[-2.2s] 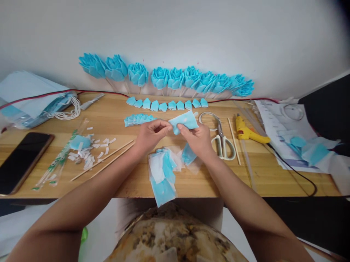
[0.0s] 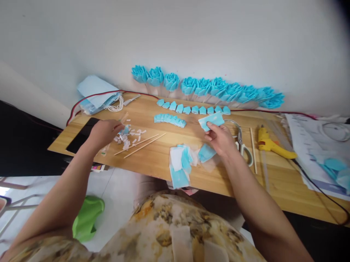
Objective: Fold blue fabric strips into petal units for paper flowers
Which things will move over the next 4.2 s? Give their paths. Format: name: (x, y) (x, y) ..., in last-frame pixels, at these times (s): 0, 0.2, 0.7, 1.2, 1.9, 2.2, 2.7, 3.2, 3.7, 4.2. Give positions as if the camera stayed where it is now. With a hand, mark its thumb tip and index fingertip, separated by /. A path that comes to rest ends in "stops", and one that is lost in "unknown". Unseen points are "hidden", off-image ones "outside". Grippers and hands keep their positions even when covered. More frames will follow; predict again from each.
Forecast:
blue and white fabric piece: (212, 121) (213, 120) (215, 119) (214, 119) (213, 120) (213, 120) (212, 121) (209, 122) (193, 123) (191, 126)
wooden stick: (137, 144) (137, 144) (137, 144) (137, 144) (151, 137) (164, 136) (158, 139) (150, 143) stops
wooden stick: (145, 146) (145, 146) (145, 146) (145, 146) (158, 138) (168, 136) hidden hidden hidden hidden
left hand: (124, 126)/(120, 131) (123, 128)/(122, 128) (127, 126)/(124, 130) (122, 126)/(126, 130) (149, 142)/(146, 140) (157, 138)/(154, 142) (188, 136)/(186, 140) (199, 131)/(200, 127) (195, 125)/(201, 124) (191, 127)/(192, 121)
right hand: (206, 123)/(210, 126) (206, 123)/(210, 125) (208, 122)/(212, 124) (208, 122)/(212, 125) (206, 122)/(211, 126) (208, 122)/(211, 126) (207, 122)/(209, 129) (205, 125)/(207, 128) (193, 134)/(191, 123) (199, 126)/(198, 123)

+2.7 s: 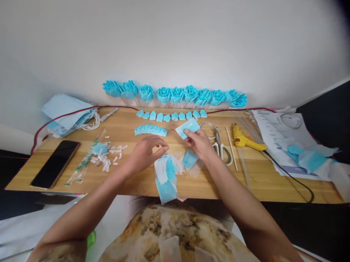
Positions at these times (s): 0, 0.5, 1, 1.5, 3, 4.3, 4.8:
blue and white fabric piece: (188, 128) (186, 129) (170, 133) (169, 135) (167, 136) (168, 136) (169, 134)
wooden stick: (138, 155) (127, 163) stops
left hand: (166, 147)/(166, 151) (176, 140)/(179, 135) (170, 136)/(177, 133) (169, 137)/(170, 131) (167, 134)/(170, 133) (169, 135)/(171, 134) (172, 141)/(171, 130)
right hand: (183, 130)/(187, 136) (183, 133)/(185, 135) (172, 143)/(169, 133) (177, 135)/(176, 131) (173, 141)/(175, 139) (176, 138)/(177, 140) (177, 137)/(179, 139)

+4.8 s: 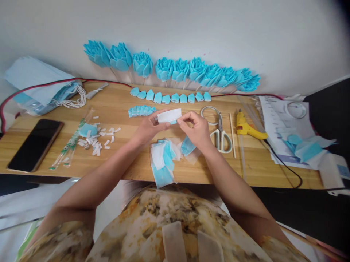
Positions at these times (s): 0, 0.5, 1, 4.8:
blue and white fabric piece: (170, 116) (171, 117) (174, 117) (166, 57)
left hand: (172, 125)/(171, 112) (170, 124)/(171, 107) (166, 120)/(167, 101) unknown
right hand: (178, 121)/(180, 123) (175, 123)/(174, 107) (177, 124)/(173, 111) (169, 68)/(172, 67)

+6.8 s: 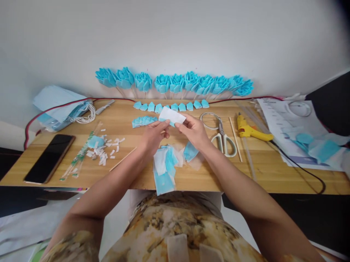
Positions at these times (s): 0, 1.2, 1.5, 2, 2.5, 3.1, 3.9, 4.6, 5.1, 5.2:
left hand: (173, 119)/(167, 128) (173, 121)/(170, 126) (174, 121)/(168, 128) (176, 123)/(171, 130) (174, 121)/(172, 127) stops
right hand: (175, 124)/(173, 117) (183, 125)/(175, 117) (184, 119)/(179, 106) (179, 123)/(180, 109) (180, 125)/(181, 122) (179, 125)/(179, 122) (178, 125)/(179, 125) (180, 123)/(179, 124) (180, 124)/(179, 125) (182, 122)/(180, 122)

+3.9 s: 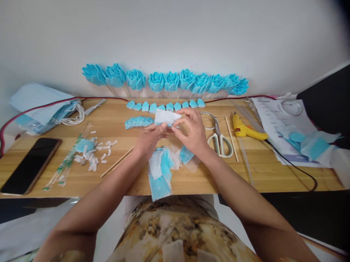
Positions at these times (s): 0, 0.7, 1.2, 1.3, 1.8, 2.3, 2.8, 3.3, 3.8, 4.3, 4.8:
left hand: (170, 123)/(170, 128) (172, 125)/(171, 128) (172, 125)/(170, 129) (171, 124)/(169, 128) (170, 124)/(165, 132) (171, 124)/(168, 132) (169, 123)/(166, 131) (170, 124)/(168, 132) (171, 126)/(169, 135) stops
right hand: (173, 126)/(175, 127) (175, 125)/(175, 126) (175, 125)/(175, 127) (177, 124)/(176, 123) (180, 119)/(173, 129) (172, 127)/(175, 128) (181, 126)/(170, 117) (172, 128)/(170, 129) (173, 125)/(175, 127) (174, 125)/(175, 122) (174, 125)/(172, 114)

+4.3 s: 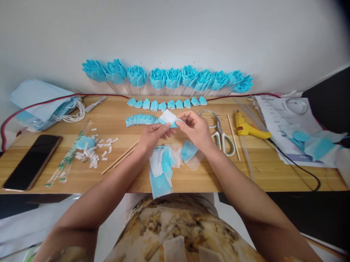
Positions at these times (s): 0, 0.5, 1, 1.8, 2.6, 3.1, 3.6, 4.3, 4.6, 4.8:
blue and white fabric piece: (169, 119) (169, 118) (172, 121) (177, 128) (175, 133) (175, 132) (172, 129) (171, 124) stops
left hand: (173, 123)/(171, 134) (174, 124)/(171, 132) (172, 125)/(167, 132) (176, 129)/(173, 135) (174, 128)/(172, 136) (175, 127)/(173, 135) (171, 123)/(169, 131) (167, 121)/(164, 131) stops
right hand: (176, 122)/(177, 119) (175, 122)/(174, 111) (174, 125)/(171, 122) (177, 120)/(174, 119) (178, 127)/(176, 126) (180, 128)/(176, 128) (180, 124)/(173, 117) (175, 124)/(178, 130) (169, 128)/(172, 129) (171, 128)/(173, 129)

